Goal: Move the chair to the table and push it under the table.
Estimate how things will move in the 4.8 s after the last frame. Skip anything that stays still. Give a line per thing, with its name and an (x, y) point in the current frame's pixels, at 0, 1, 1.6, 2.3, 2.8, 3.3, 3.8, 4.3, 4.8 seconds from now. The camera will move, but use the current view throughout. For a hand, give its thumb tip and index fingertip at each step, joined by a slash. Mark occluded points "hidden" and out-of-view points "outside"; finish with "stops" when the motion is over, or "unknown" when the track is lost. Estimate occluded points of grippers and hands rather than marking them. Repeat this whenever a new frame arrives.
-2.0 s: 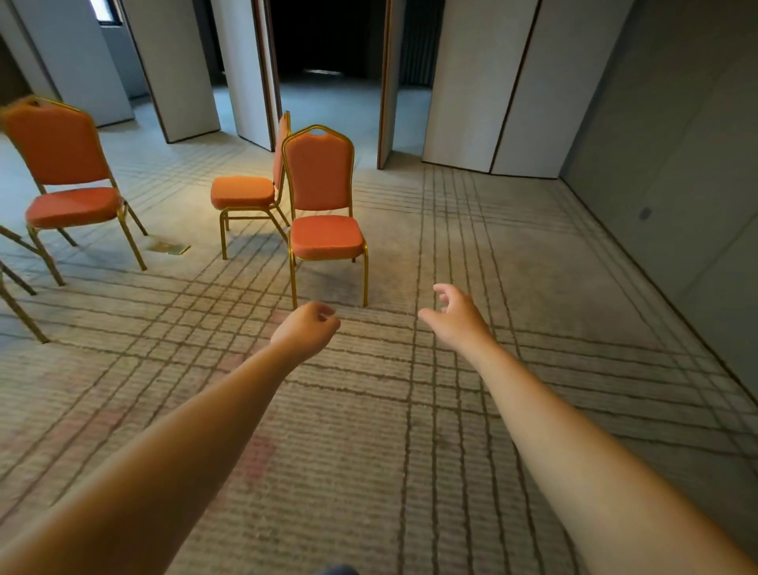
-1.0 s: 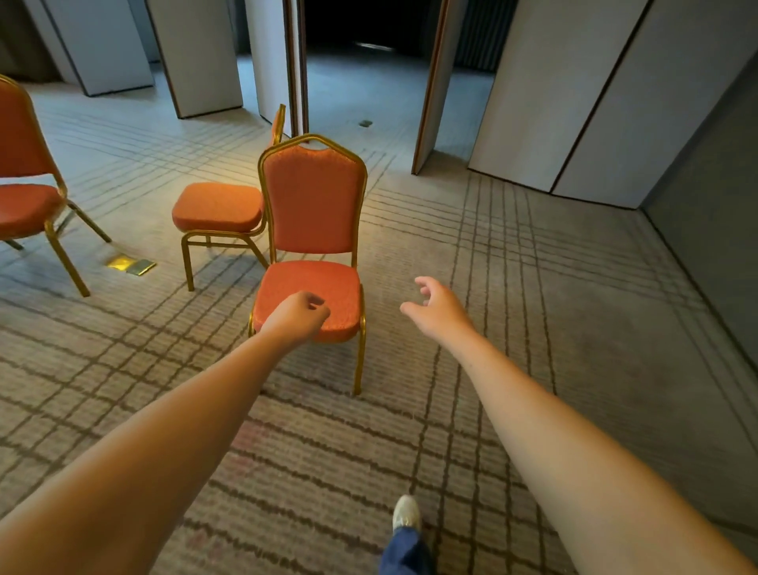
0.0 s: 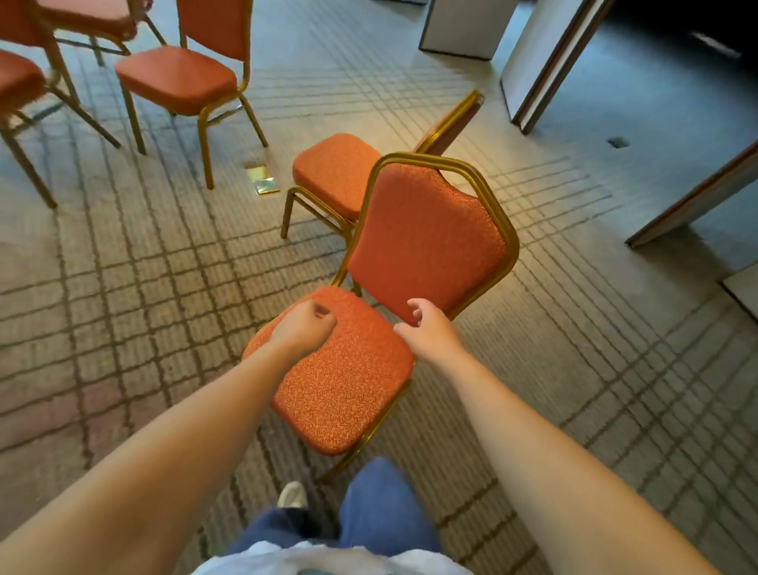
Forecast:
orange padded chair with gold frame: (367, 332) (367, 332) (348, 341) (346, 348) (344, 348) (350, 349) (364, 322) (374, 287) (336, 303)
left hand: (334, 312)/(330, 312) (300, 345)/(291, 353) (289, 377)/(267, 395) (268, 379)/(270, 401) (268, 380)/(274, 399) (270, 380)/(278, 397) (273, 357)/(290, 380) (283, 314)/(301, 359) (201, 366)/(217, 415)
right hand: (395, 322)/(408, 301) (371, 300)/(365, 289) (364, 311)/(365, 300) (362, 299)/(360, 312) (358, 297)/(359, 313) (363, 294)/(363, 313) (377, 259)/(377, 288) (389, 215)/(381, 248) (346, 218)/(339, 251)

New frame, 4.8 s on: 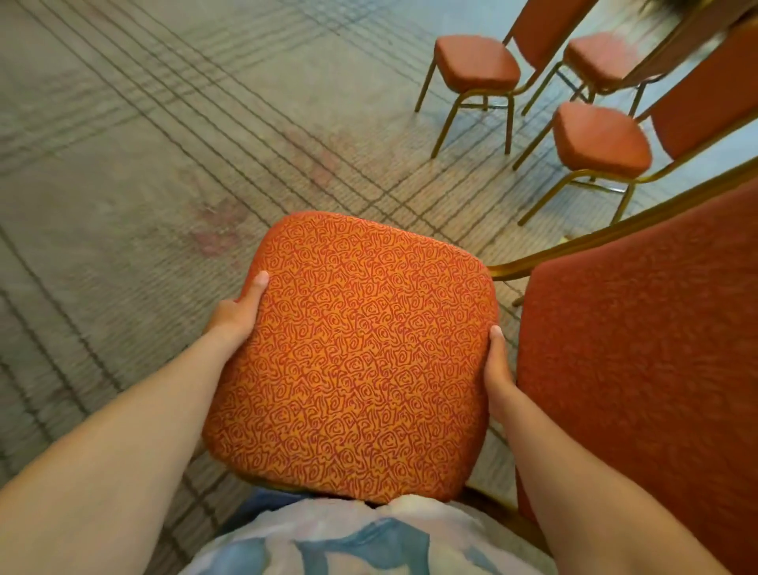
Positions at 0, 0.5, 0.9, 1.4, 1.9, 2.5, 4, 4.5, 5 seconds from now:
orange padded chair with gold frame: (397, 362) (294, 292) (237, 236) (204, 133) (146, 85) outside outside outside outside
left hand: (264, 269)/(253, 307) (130, 218)/(144, 251) (62, 183)/(82, 223) (46, 105)/(68, 155) (7, 67)/(30, 117) outside outside outside outside
right hand: (492, 324)/(463, 340) (378, 240)/(362, 265) (318, 182)/(316, 202) (260, 78)/(262, 110) (185, 27)/(196, 66) outside outside outside outside

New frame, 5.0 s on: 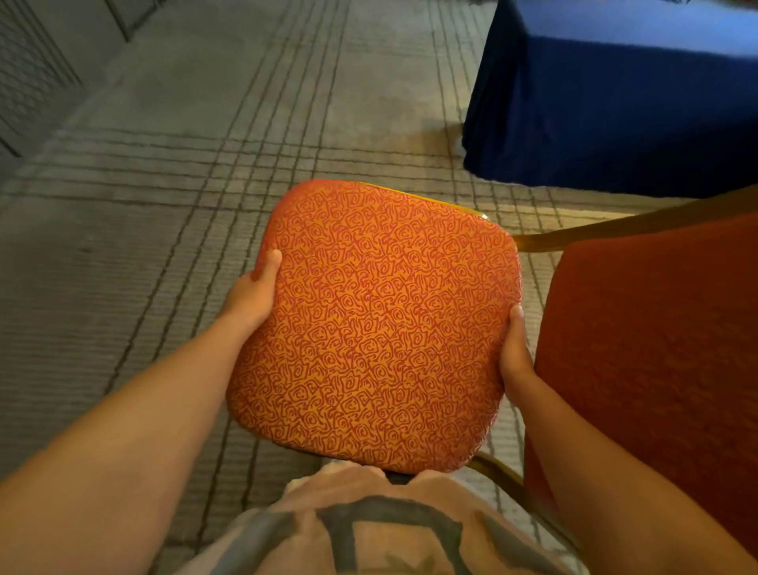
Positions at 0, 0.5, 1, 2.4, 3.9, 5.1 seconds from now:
orange padded chair with gold frame: (420, 332) (409, 182) (392, 116) outside outside outside
left hand: (276, 251)/(271, 278) (312, 113)/(304, 150) (312, 65)/(305, 101) outside outside outside
right hand: (518, 297)/(483, 314) (476, 163)/(456, 185) (445, 95)/(432, 120) outside outside outside

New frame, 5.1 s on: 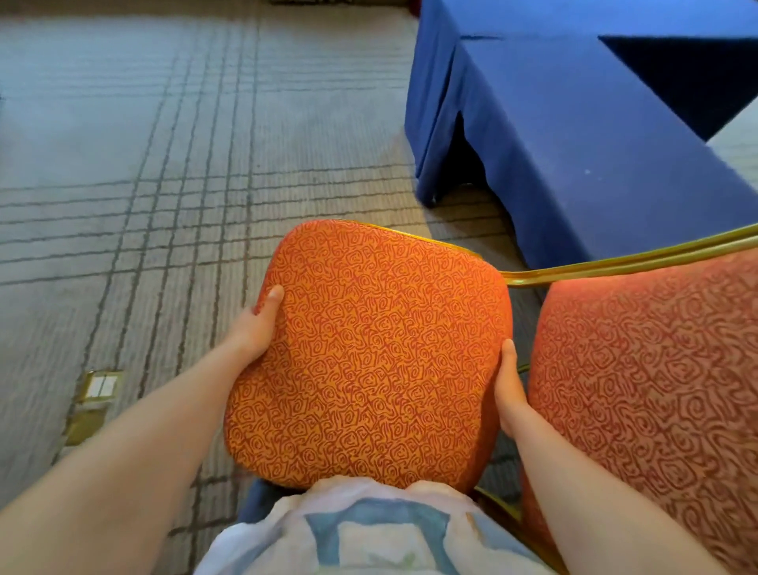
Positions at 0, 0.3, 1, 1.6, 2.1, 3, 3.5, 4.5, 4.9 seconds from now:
orange padded chair with gold frame: (415, 362) (418, 299) (468, 244) (438, 211) (402, 204) (402, 274) (402, 301) (390, 311) (390, 311)
left hand: (279, 286)/(270, 308) (334, 193)/(326, 215) (483, 130)/(462, 157) (464, 124)/(457, 142) (479, 126)/(456, 147) (492, 240)/(476, 239) (489, 285)/(476, 276) (433, 270)/(443, 276) (410, 214)/(411, 222)
right hand: (506, 335)/(471, 358) (503, 287)/(472, 309) (515, 277)/(489, 277) (478, 223)/(470, 236) (420, 214)/(405, 232) (389, 280)/(382, 296) (380, 316)/(379, 315) (381, 287)/(379, 298) (384, 231)/(383, 241)

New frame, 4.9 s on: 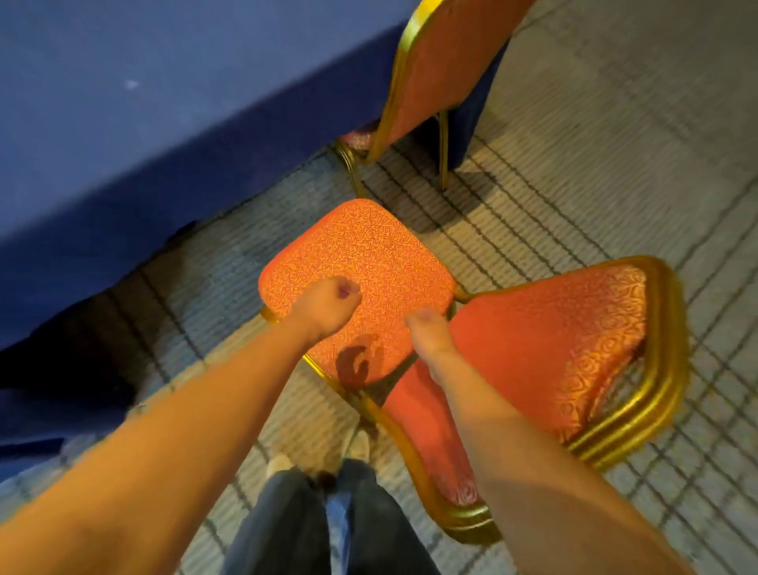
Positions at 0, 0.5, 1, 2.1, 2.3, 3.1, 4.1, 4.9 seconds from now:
orange padded chair with gold frame: (397, 320) (397, 320) (397, 320) (403, 327) (402, 328) (375, 303) (325, 242) (324, 237)
left hand: (357, 294)/(356, 294) (383, 355)/(380, 372) (432, 352)/(435, 381) (427, 398)/(399, 416) (427, 395)/(399, 419) (375, 371)/(357, 400) (229, 187)/(215, 221) (219, 170)/(205, 192)
right hand: (403, 318)/(402, 320) (444, 334)/(443, 341) (496, 320)/(497, 313) (517, 297)/(518, 285) (516, 292)/(521, 283) (482, 271)/(494, 280) (351, 126)/(370, 140) (336, 109)/(353, 117)

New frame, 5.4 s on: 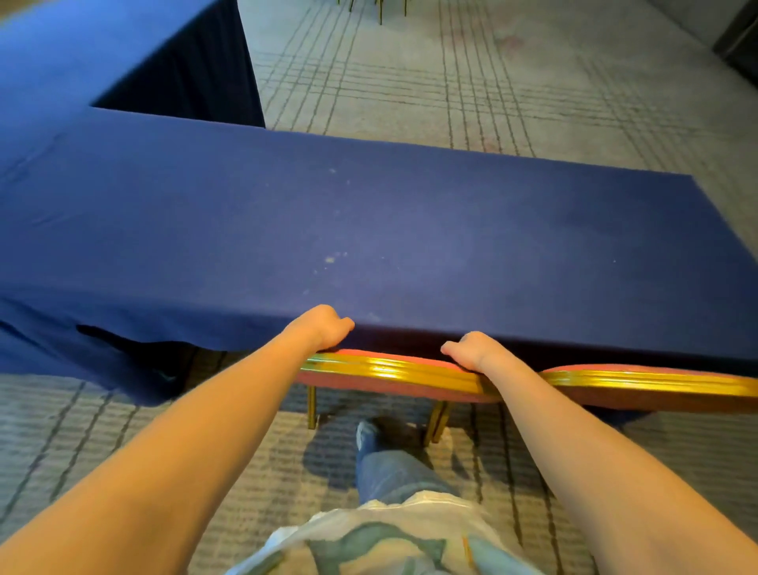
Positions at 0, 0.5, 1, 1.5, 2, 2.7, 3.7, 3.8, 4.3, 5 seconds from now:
orange padded chair with gold frame: (391, 377) (375, 367) (365, 354) (365, 354) (365, 354) hidden hidden hidden hidden hidden
left hand: (347, 324)/(334, 342) (389, 376)/(388, 354) (501, 515)/(493, 464) outside outside outside outside outside outside (691, 0)/(677, 6)
right hand: (441, 349)/(456, 364) (471, 400)/(478, 375) (575, 536)/(581, 498) outside outside outside outside outside outside (718, 4)/(713, 5)

